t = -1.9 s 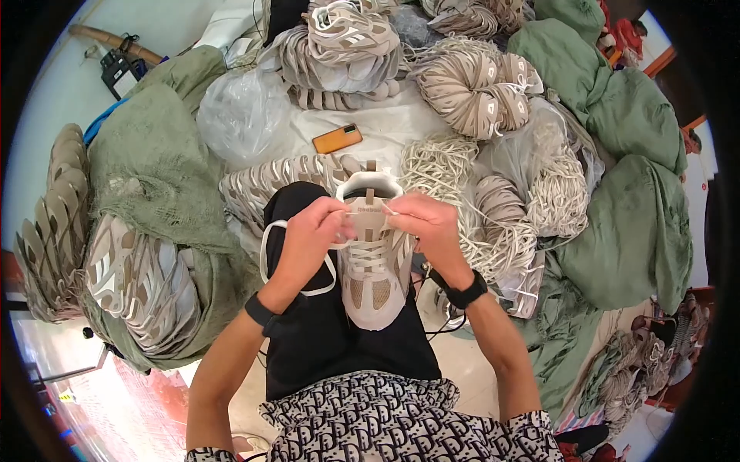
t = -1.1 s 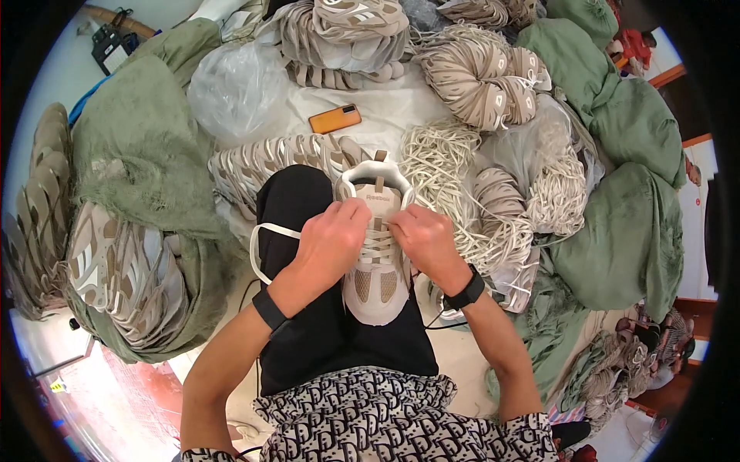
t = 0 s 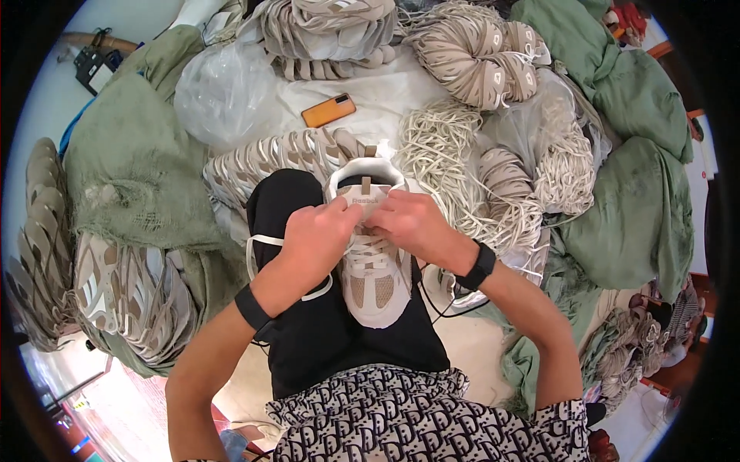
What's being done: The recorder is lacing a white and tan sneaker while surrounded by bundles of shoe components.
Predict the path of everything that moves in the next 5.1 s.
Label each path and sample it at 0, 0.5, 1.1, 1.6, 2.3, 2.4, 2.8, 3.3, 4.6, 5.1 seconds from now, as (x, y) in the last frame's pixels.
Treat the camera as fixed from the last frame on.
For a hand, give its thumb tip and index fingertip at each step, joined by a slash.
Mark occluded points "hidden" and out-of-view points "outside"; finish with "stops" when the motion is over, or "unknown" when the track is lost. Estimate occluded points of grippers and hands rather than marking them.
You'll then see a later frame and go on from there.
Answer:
left hand: (346, 224)/(348, 220) (342, 222)/(343, 219) (341, 218)/(340, 217) (340, 220)/(343, 219) (355, 226)/(360, 218) (356, 232)/(361, 224) (351, 241)/(352, 227) (352, 269)/(360, 248) (353, 233)/(353, 216) (356, 230)/(357, 209)
right hand: (380, 225)/(380, 223) (372, 220)/(373, 219) (376, 220)/(377, 215) (373, 216)/(366, 209) (369, 220)/(367, 203) (366, 221)/(365, 201) (376, 213)/(371, 189) (367, 228)/(353, 193) (375, 219)/(364, 188) (365, 214)/(350, 186)

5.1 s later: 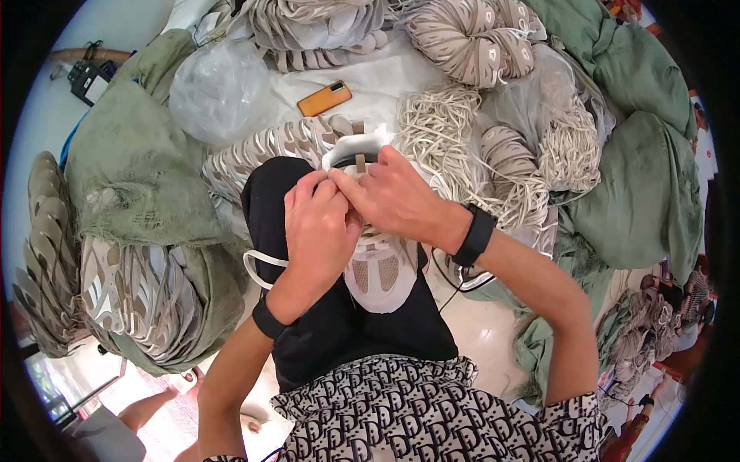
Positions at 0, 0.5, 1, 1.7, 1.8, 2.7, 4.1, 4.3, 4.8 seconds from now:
flat white shoelace: (371, 239) (367, 237) (373, 226) (373, 236) (378, 242) (376, 224) (375, 221) (368, 221) (369, 226)
left hand: (351, 216)/(350, 193) (357, 210)/(353, 213) (346, 209)/(348, 206) (359, 214)/(358, 213) (362, 219)/(361, 218) (351, 216)/(351, 214) (73, 208)/(71, 206) (37, 243)/(35, 244) (65, 246)/(60, 229)
right hand: (359, 199)/(342, 170) (381, 205)/(385, 196) (417, 197)/(416, 198) (386, 223)/(379, 215) (390, 226)/(384, 219) (399, 208)/(400, 206) (551, 124)/(551, 123) (557, 119)/(557, 117) (544, 109)/(543, 93)

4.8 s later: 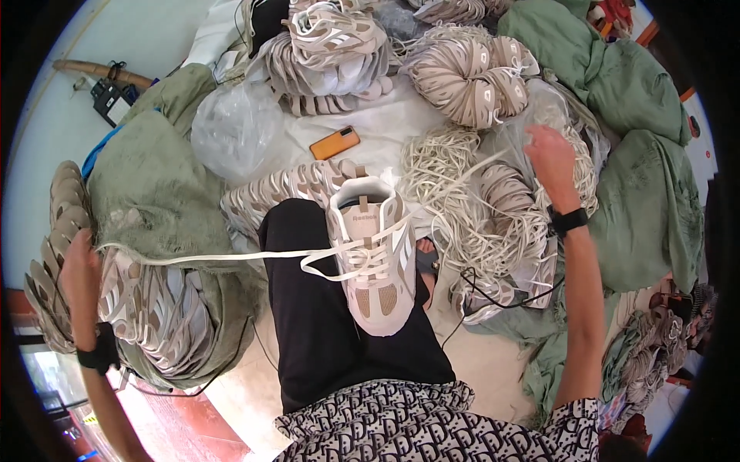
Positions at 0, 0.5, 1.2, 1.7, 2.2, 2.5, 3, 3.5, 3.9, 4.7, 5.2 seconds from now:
left hand: (87, 251)/(84, 234) (354, 258)/(356, 247) (332, 253)/(328, 234) (336, 240)/(335, 239) (320, 236)/(330, 235) (320, 223)/(329, 222) (312, 237)/(318, 223) (364, 244)/(361, 243) (323, 226)/(329, 246) (356, 234)/(352, 249) (343, 237)/(345, 213)
right hand: (529, 145)/(528, 130) (403, 240)/(397, 233) (386, 246)/(373, 237) (414, 224)/(408, 220) (368, 238)/(357, 227) (368, 232)/(356, 224) (396, 219)/(389, 215) (400, 207)/(391, 198) (392, 236)/(379, 231) (499, 198)/(495, 193) (520, 167)/(514, 157)

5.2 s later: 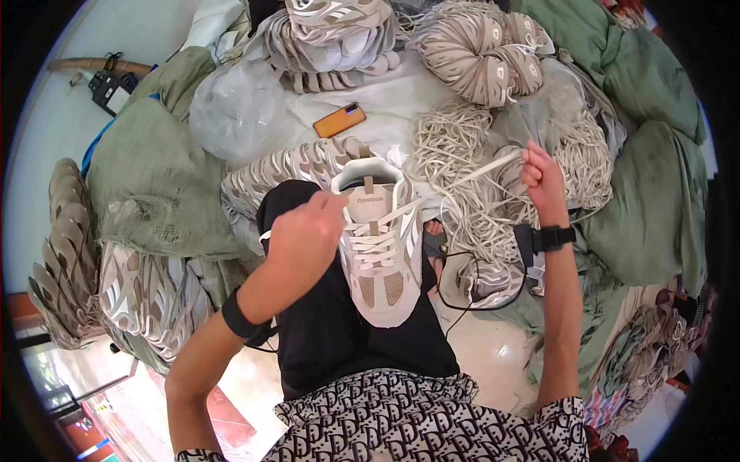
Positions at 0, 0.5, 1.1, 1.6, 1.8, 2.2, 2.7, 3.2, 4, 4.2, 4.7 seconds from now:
left hand: (341, 224)/(342, 198) (291, 240)/(291, 235) (170, 197)/(181, 179) (116, 152)/(117, 138) (121, 144)/(123, 130) (167, 184)/(178, 174) (309, 209)/(313, 198) (343, 235)/(344, 231) (338, 242)/(340, 239) (345, 245)/(346, 240) (333, 235)/(334, 231)
right hand: (534, 149)/(528, 137) (546, 174)/(545, 169) (561, 169)/(556, 152) (628, 177)/(623, 166) (629, 186)/(624, 176) (592, 193)/(590, 185) (374, 218)/(372, 217) (378, 237)/(373, 236) (366, 241)/(364, 239) (367, 246)/(365, 245) (366, 248)/(365, 248)

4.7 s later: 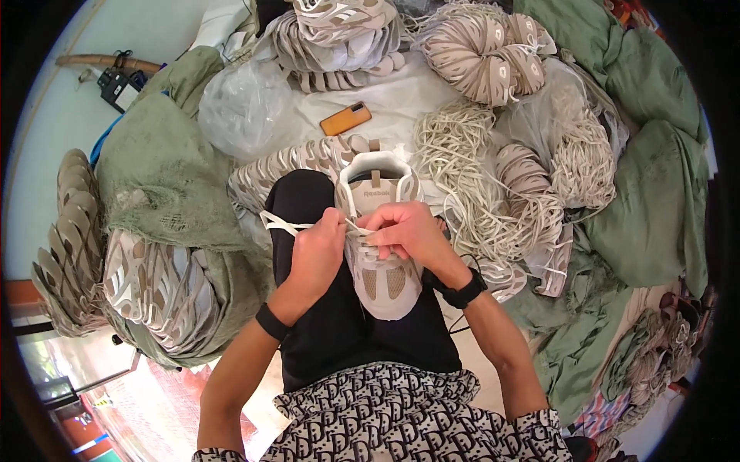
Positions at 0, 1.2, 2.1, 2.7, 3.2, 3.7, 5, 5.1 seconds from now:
flat white shoelace: (371, 240) (370, 232) (374, 242) (367, 251) (369, 247) (357, 233) (371, 233) (372, 230)
left hand: (339, 225)/(340, 221) (347, 219)/(340, 220) (376, 214)/(377, 216) (370, 209)/(368, 212) (356, 215)/(350, 216) (272, 191)/(285, 185) (343, 205)/(346, 200) (321, 195)/(321, 191)
right hand: (371, 236)/(370, 237) (407, 226)/(406, 228) (398, 227)/(403, 227) (378, 224)/(383, 222) (388, 220)/(384, 197) (419, 188)/(415, 203) (390, 202)/(385, 203) (393, 201)/(391, 202)

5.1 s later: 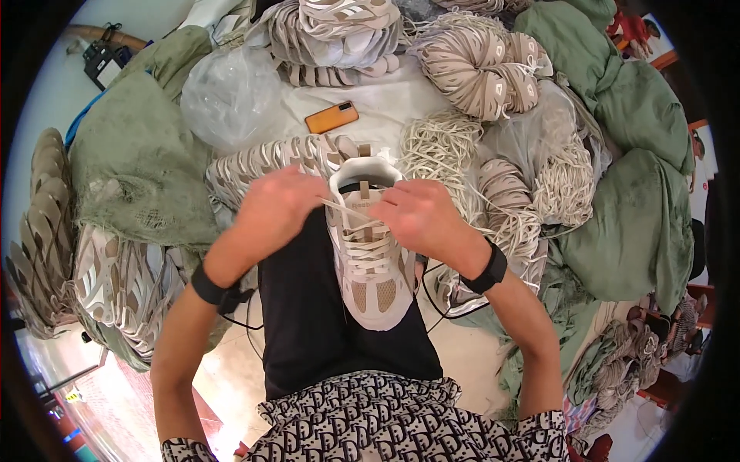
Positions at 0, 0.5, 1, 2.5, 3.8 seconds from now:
left hand: (314, 203)/(314, 199) (233, 180)/(233, 177) (248, 183)/(256, 177) (60, 190)/(68, 174) (339, 239)/(339, 228)
right hand: (389, 215)/(388, 215) (408, 225)/(410, 226) (446, 215)/(455, 217) (600, 226)/(599, 228) (361, 268)/(353, 233)

